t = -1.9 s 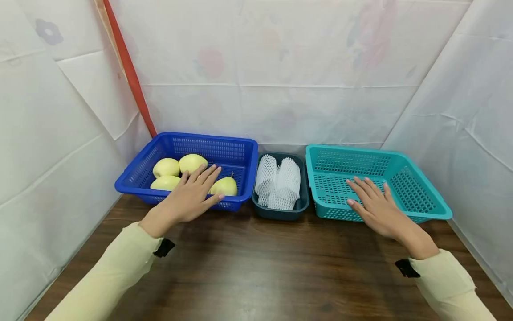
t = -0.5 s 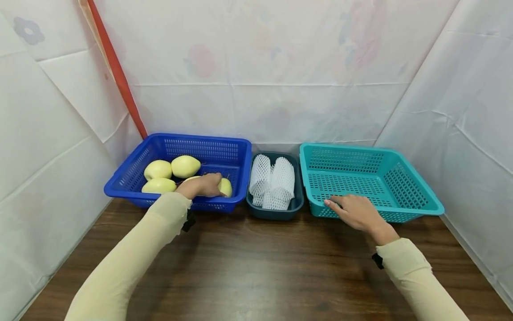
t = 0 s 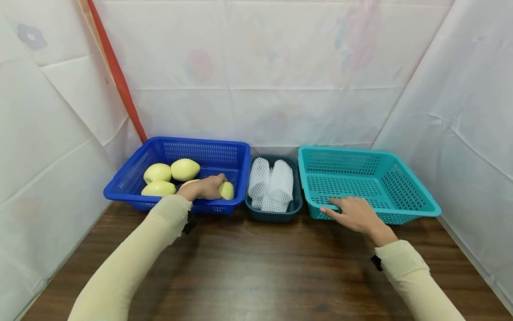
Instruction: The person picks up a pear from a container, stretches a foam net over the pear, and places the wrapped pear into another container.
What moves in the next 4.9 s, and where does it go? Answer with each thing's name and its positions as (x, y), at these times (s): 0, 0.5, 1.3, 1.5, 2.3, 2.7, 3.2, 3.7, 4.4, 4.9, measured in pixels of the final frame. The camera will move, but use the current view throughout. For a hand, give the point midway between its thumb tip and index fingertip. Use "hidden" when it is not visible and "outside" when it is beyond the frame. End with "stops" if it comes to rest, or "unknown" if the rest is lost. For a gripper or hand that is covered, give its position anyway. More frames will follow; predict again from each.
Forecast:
yellow-green pear: (225, 191) (224, 187) (224, 175) (229, 175) (265, 185) (272, 190) (275, 202) (274, 217) (271, 234) (270, 241)
left hand: (219, 192) (218, 187) (219, 171) (225, 172) (262, 184) (269, 189) (269, 198) (268, 214) (265, 234) (264, 241)
right hand: (319, 207) (319, 206) (315, 198) (307, 187) (263, 178) (265, 185) (270, 196) (268, 213) (265, 232) (264, 241)

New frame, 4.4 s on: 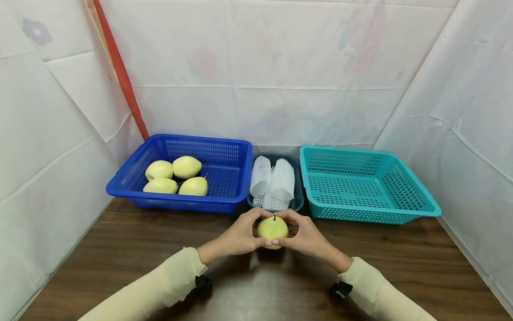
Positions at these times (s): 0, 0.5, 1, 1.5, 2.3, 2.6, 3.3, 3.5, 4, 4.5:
yellow-green pear: (273, 232) (271, 239) stops
white foam net sleeve: (283, 179) (283, 179) (283, 179) (283, 179) (280, 179) (279, 179) (281, 178) (278, 182) (271, 193) (277, 196)
left hand: (266, 232) (265, 239) (264, 240) (262, 241) (262, 242) (262, 243) (263, 243) (263, 243) (264, 235) (247, 188)
right hand: (266, 230) (265, 238) (264, 239) (271, 204) (273, 184) (277, 178) (284, 162) (286, 165) (288, 176) (292, 180)

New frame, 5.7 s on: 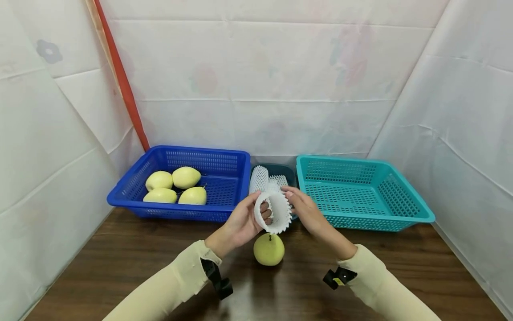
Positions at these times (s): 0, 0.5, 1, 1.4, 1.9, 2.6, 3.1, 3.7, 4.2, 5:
yellow-green pear: (269, 250) (269, 250) (269, 250) (269, 250) (269, 250) (269, 250) (269, 250) (270, 247) (270, 244) (274, 234)
white foam net sleeve: (273, 210) (258, 207) (260, 207) (267, 210) (269, 225) (271, 240) (271, 244) (270, 248) (270, 245) (274, 233)
right hand: (277, 190) (267, 199) (270, 200) (267, 204) (271, 212) (274, 225) (274, 234) (273, 238) (273, 230) (272, 219)

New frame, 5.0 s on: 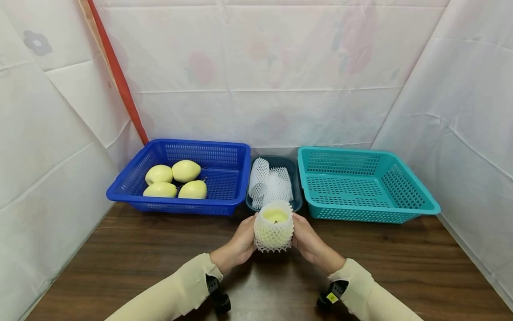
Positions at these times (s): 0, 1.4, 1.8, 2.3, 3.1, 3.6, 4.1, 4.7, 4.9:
yellow-green pear: (274, 228) (272, 213) (279, 206) (313, 167) (329, 155) (324, 162) (319, 175) (321, 173) (326, 175)
white foam net sleeve: (274, 227) (272, 211) (279, 204) (311, 164) (325, 153) (320, 161) (316, 175) (318, 173) (324, 175)
left hand: (259, 215) (259, 210) (261, 209) (231, 189) (224, 197) stops
right hand: (272, 213) (264, 215) (273, 207) (306, 170) (324, 157) (321, 163) (317, 175) (317, 171) (320, 163)

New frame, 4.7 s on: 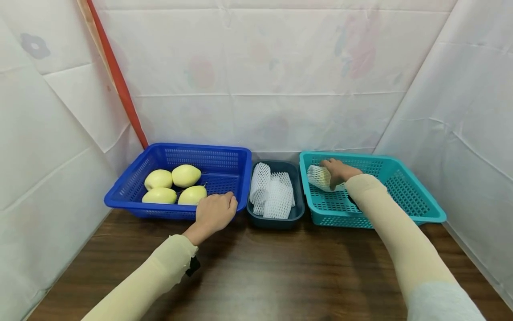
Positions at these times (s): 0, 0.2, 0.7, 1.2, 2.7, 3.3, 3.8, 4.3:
yellow-green pear: (192, 196) (192, 196) (192, 196) (192, 196) (192, 196) (198, 195) (202, 194) (211, 183)
left hand: (223, 204) (223, 204) (223, 203) (224, 204) (196, 189) unknown
right hand: (319, 176) (322, 168) (316, 177) (310, 208) (312, 217) (312, 217) (312, 217) (309, 212)

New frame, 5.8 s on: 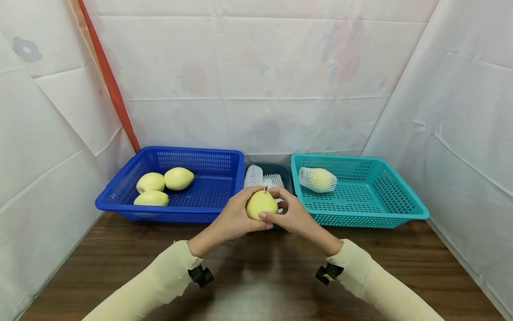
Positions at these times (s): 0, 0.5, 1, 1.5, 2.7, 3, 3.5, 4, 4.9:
yellow-green pear: (261, 206) (263, 223) (263, 232) (264, 237) (264, 243) stops
white foam net sleeve: (253, 177) (253, 177) (253, 177) (253, 177) (253, 177) (253, 177) (249, 184) (249, 176) (269, 168)
left hand: (262, 206) (263, 224) (263, 234) (262, 240) (260, 246) stops
right hand: (254, 203) (258, 221) (258, 230) (257, 237) (262, 187) (250, 181) (243, 187) (248, 170) (278, 159)

